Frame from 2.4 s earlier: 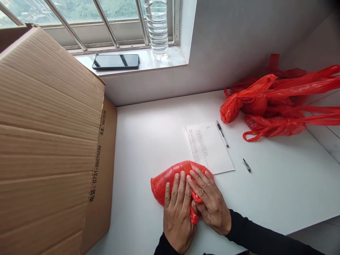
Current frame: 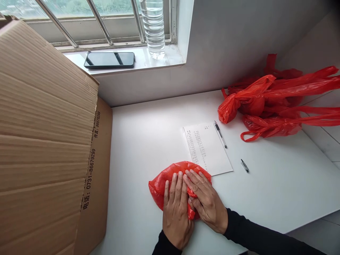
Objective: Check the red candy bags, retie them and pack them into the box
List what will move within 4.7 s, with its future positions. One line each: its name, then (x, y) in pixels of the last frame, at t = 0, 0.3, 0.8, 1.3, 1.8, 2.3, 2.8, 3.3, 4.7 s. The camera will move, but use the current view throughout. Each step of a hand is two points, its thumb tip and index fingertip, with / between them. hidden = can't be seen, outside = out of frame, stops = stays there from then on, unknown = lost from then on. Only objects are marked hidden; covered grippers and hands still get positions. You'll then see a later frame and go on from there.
red plastic candy bag: (178, 183) (182, 190) (190, 198) (189, 199) (190, 199) (189, 197) (191, 202) (191, 199) (197, 205)
left hand: (186, 200)/(188, 179) (180, 201)/(182, 185) (195, 189)/(188, 198) (192, 190)/(183, 199) (191, 192)/(185, 201) (190, 194)/(185, 202) (187, 185)/(183, 200) (194, 183)/(187, 189) (193, 190)/(195, 197)
right hand: (192, 197)/(184, 178) (195, 221)/(189, 190) (199, 219)/(187, 199) (202, 212)/(187, 195) (207, 212)/(188, 199) (218, 217)/(195, 201) (217, 204)/(189, 195) (212, 206)/(189, 189) (197, 177)/(198, 182)

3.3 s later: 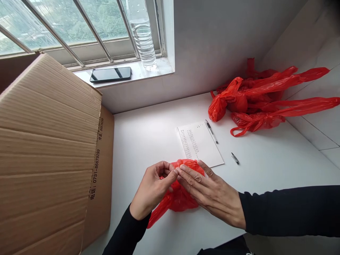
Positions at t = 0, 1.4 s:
left hand: (181, 170)/(176, 177) (178, 174)/(182, 181)
right hand: (202, 193)/(179, 177) (183, 165)/(183, 168)

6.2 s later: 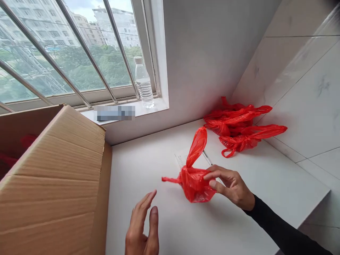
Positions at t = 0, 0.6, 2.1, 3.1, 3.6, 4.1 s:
red plastic candy bag: (195, 183) (187, 218) (184, 217) (180, 224) (182, 220) (187, 228)
left hand: (157, 210)/(156, 195) (186, 222)/(184, 220) (168, 223)/(170, 218) unknown
right hand: (209, 182)/(203, 180) (196, 214)/(195, 211) (202, 203)/(198, 194) (201, 227)/(193, 231) (198, 219)/(184, 194) (202, 221)/(201, 226)

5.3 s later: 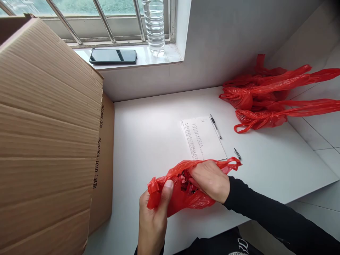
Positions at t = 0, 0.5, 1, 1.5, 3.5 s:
left hand: (172, 179)/(173, 193) (164, 182)/(169, 180) (160, 185)/(161, 181) (162, 185)/(161, 186) (160, 182)/(159, 180)
right hand: (193, 176)/(198, 183) (191, 174)/(193, 181) (187, 181)/(188, 184) (193, 183)/(193, 190) (185, 176)/(183, 179)

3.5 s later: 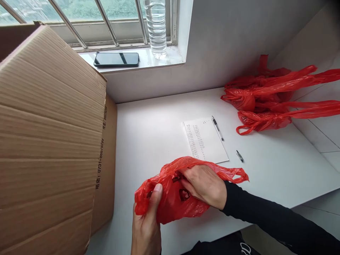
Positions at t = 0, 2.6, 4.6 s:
left hand: (161, 184)/(160, 181) (163, 188)/(165, 176) (163, 185)/(161, 174)
right hand: (186, 178)/(184, 181) (189, 165)/(197, 177) unknown

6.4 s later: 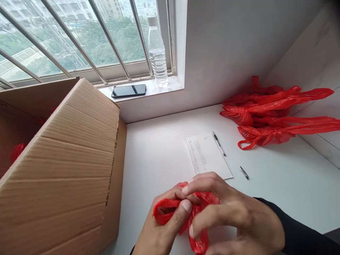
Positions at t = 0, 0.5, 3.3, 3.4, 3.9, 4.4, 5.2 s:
red plastic candy bag: (191, 211) (183, 202) (192, 196) (191, 196) (190, 198) (189, 195) (191, 189)
left hand: (190, 198)/(197, 206) (175, 193)/(179, 183) (161, 201)/(178, 196) (161, 201)/(177, 196) (155, 202)/(171, 205) (162, 202)/(172, 225) (190, 204)/(192, 185)
right hand: outside/(196, 233) (188, 199)/(175, 178) (209, 162)/(201, 153) (205, 165)/(198, 156) (208, 185)/(211, 184) (212, 162)/(219, 175) (199, 201)/(192, 182)

